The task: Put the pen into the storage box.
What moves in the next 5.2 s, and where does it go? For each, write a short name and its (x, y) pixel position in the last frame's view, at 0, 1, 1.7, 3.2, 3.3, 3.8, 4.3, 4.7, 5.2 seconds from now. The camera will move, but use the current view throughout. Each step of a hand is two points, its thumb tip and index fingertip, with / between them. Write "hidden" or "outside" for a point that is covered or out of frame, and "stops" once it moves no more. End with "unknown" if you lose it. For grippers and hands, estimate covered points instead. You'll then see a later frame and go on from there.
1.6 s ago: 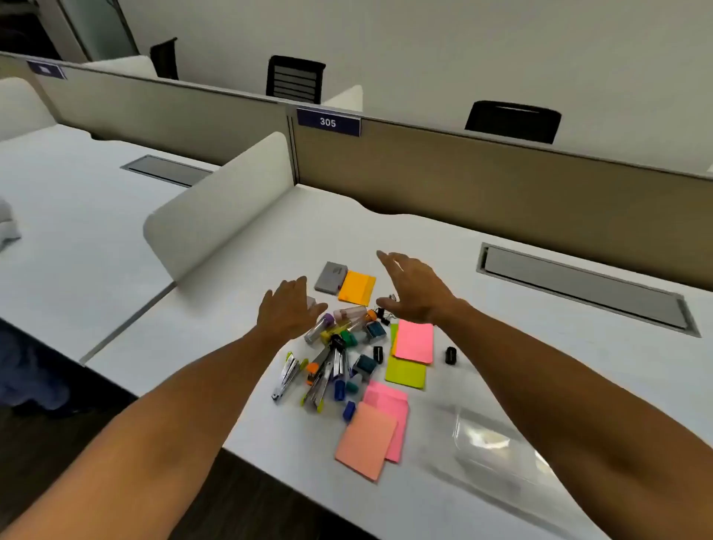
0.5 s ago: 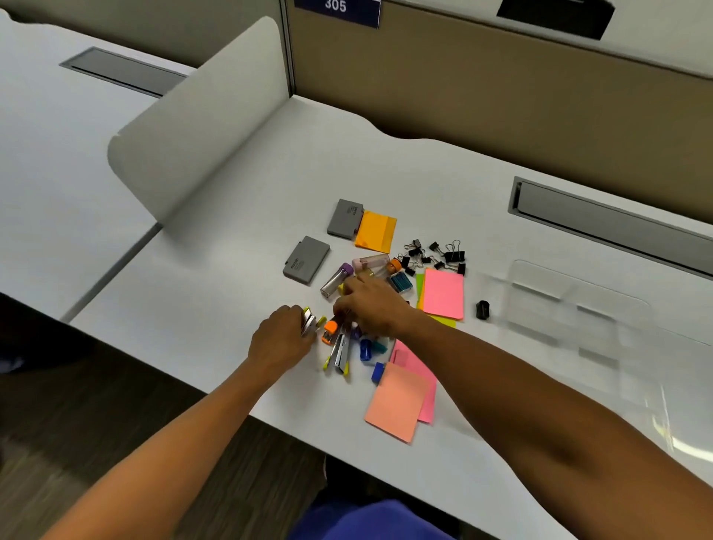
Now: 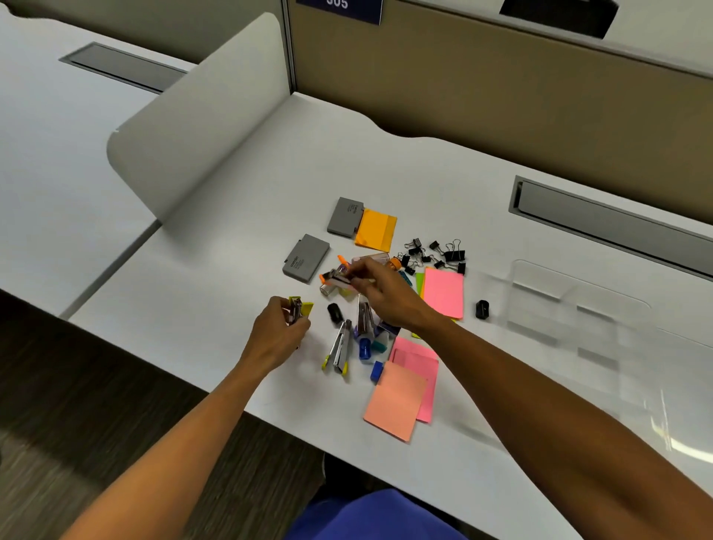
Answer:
yellow mini stapler: (296, 310) (435, 342) (543, 356) (523, 392) (524, 391) hidden hidden hidden (524, 409)
orange mini stapler: (340, 275) (528, 341) (508, 403) (518, 416) stops
yellow mini stapler: (339, 349) (339, 349) (339, 349) (339, 349) (339, 349) (346, 341) (342, 340) (330, 334) (360, 322)
blue mini stapler: (365, 321) (365, 321) (365, 321) (365, 321) (365, 321) (365, 321) (360, 325) (356, 327) (414, 300)
left hand: (305, 318)/(295, 309) (459, 347)/(433, 354) (539, 356)/(529, 328) (505, 383)/(491, 345) (490, 374)/(476, 345) (360, 349)/(342, 330) (353, 346)/(335, 339) (336, 339)/(324, 333) (369, 328)/(363, 320)
right hand: (354, 281)/(346, 275) (517, 342)/(507, 336) (522, 409)/(524, 395) (544, 396)/(539, 390) (539, 383)/(530, 376) (410, 333)/(402, 329) (366, 325)/(353, 309) (366, 322)/(353, 311) (416, 310)/(407, 287)

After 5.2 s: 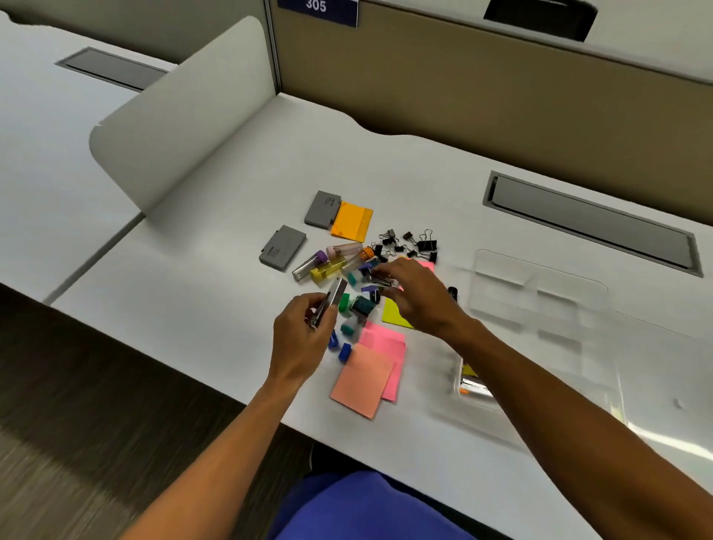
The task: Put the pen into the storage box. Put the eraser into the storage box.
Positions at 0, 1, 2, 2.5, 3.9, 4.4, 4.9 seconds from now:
yellow mini stapler: (328, 303) (506, 398) (488, 378) stops
blue mini stapler: (381, 283) (530, 348) (493, 362) (501, 375) stops
teal self-inking stamp: (360, 312) (360, 312) (360, 312) (360, 312) (362, 310) (369, 316) (420, 309)
left hand: (335, 308)/(330, 301) (503, 394)/(495, 389) (468, 355)/(484, 361) (420, 360)/(441, 361) (334, 299)/(332, 281) (361, 284)/(354, 270) (376, 267)/(365, 257)
right hand: (384, 292)/(375, 271) (540, 365)/(533, 349) (498, 375)/(494, 363) (491, 356)/(488, 341) (355, 343)/(344, 321) (358, 331)/(364, 310) (421, 314)/(427, 297)

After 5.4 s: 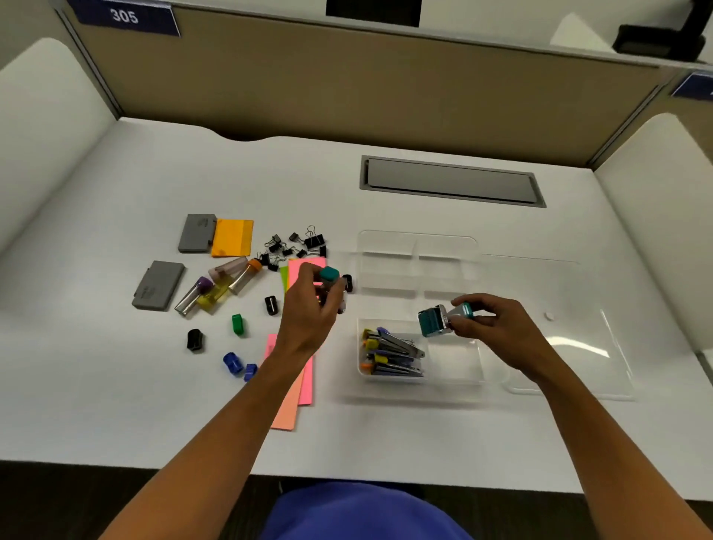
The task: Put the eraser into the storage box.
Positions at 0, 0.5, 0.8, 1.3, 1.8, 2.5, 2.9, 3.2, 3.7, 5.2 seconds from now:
teal self-inking stamp: (443, 318) (466, 353) (454, 359) (464, 365) (455, 360) stops
teal self-inking stamp: (330, 284) (441, 337) (445, 340) (469, 340) (468, 347) (455, 342) (448, 340) stops
green pencil sharpener: (238, 324) (238, 324) (238, 324) (238, 324) (238, 324) (238, 324) (238, 324) (238, 324) (238, 324) (267, 319)
left hand: (340, 281)/(329, 280) (440, 345)/(439, 336) (445, 347)/(445, 338) (470, 346)/(460, 333) (443, 332)/(440, 314) (406, 333)/(406, 308) (370, 334)/(372, 314) (323, 333)/(317, 317) (275, 357)/(256, 340) (246, 348)/(246, 347)
right hand: (452, 322)/(451, 306) (467, 355)/(470, 340) (461, 356)/(467, 346) (471, 350)/(466, 322) (485, 351)/(476, 335) (476, 346)/(462, 331) (443, 318)/(431, 303) (357, 314)/(349, 301) (276, 321)/(272, 300) (259, 327)/(265, 320)

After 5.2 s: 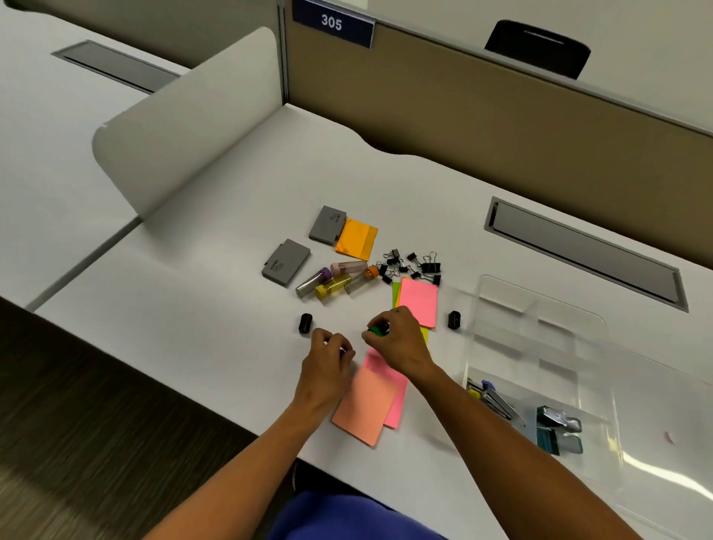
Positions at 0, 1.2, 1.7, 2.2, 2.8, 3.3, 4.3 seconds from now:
green pencil sharpener: (375, 330) (519, 353) (501, 350) (483, 346) stops
black pencil sharpener: (384, 325) hidden (495, 352) (481, 353) stops
black pencil sharpener: (305, 323) (305, 323) (305, 323) (305, 323) (305, 323) (348, 324) (450, 326)
black pencil sharpener: (455, 320) (455, 320) (455, 320) hidden hidden hidden (517, 333)
left hand: (349, 349)/(349, 348) (501, 353)/(508, 341) (485, 359)/(499, 345) (496, 337)/(493, 318) (408, 325)/(403, 315) (344, 329)/(336, 318) (477, 339)/(472, 331)
right hand: (366, 335)/(370, 329) (504, 360)/(507, 352) (499, 363)/(502, 353) (524, 344)/(515, 334) (460, 306)/(460, 295) (454, 322)/(451, 310) (514, 330)/(516, 319)

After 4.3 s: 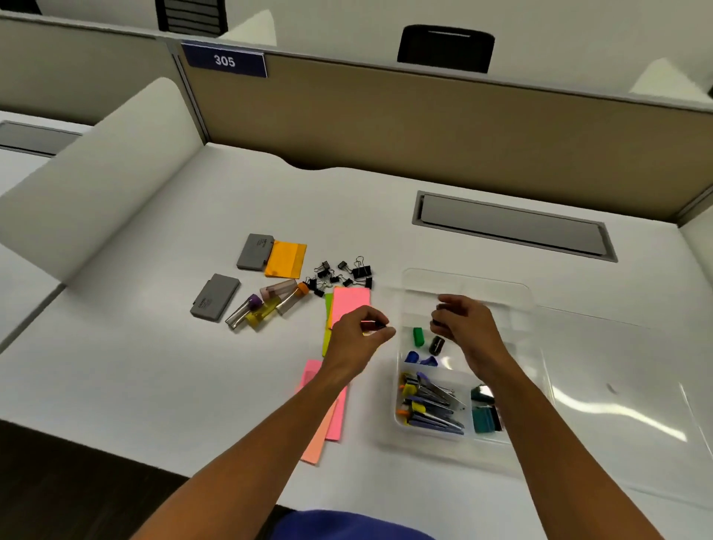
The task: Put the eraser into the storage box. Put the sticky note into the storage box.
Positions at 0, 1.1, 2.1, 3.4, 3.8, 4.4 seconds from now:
black pencil sharpener: (371, 325) (429, 354) stops
black pencil sharpener: (439, 317) hidden (441, 346) stops
pink, peach and green sticky notes: (322, 423) (322, 423) (315, 406) (318, 337) (330, 307) (333, 301)
left hand: (396, 332)/(390, 325) (395, 336)/(402, 325) (327, 407)/(294, 371) (332, 336)/(322, 326) (340, 324)/(331, 315) (343, 319)/(342, 311)
right hand: (434, 316)/(436, 304) (431, 321)/(430, 304) (322, 422)/(339, 377) (340, 350)/(350, 332) (344, 331)/(362, 321) (349, 322)/(370, 299)

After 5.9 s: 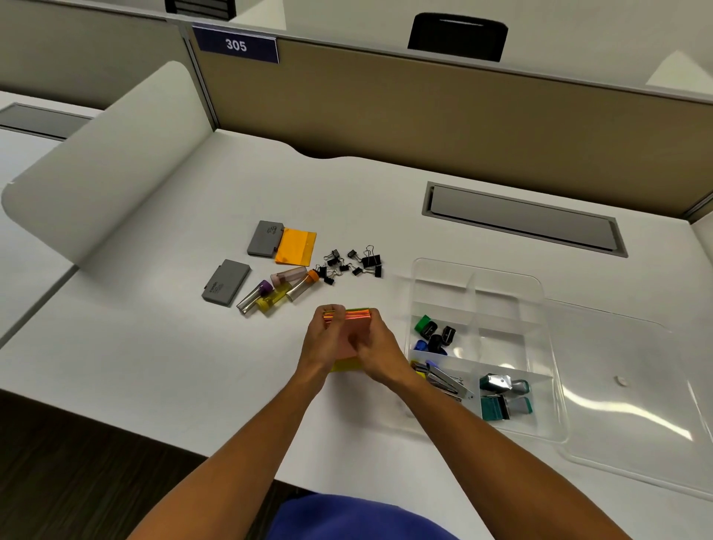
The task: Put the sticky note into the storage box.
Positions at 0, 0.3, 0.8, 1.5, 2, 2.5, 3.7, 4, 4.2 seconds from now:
pink, peach and green sticky notes: (349, 335) (346, 335) (347, 339) (347, 362) (345, 359) (362, 333) (445, 316) (443, 330) (443, 330)
left hand: (339, 305)/(343, 306) (344, 322)/(326, 317) (349, 332)/(326, 327) (347, 353)/(337, 341) (344, 343)/(332, 328) (358, 319)/(349, 300) (370, 343)/(363, 323) (376, 356)/(361, 320) (374, 356)/(360, 321)
right hand: (351, 338)/(354, 317) (348, 338)/(359, 325) (343, 345)/(365, 325) (350, 364)/(367, 355) (354, 354)/(362, 330) (364, 328)/(384, 304) (453, 308)/(443, 286) (445, 318)/(428, 299) (444, 317)/(426, 301)

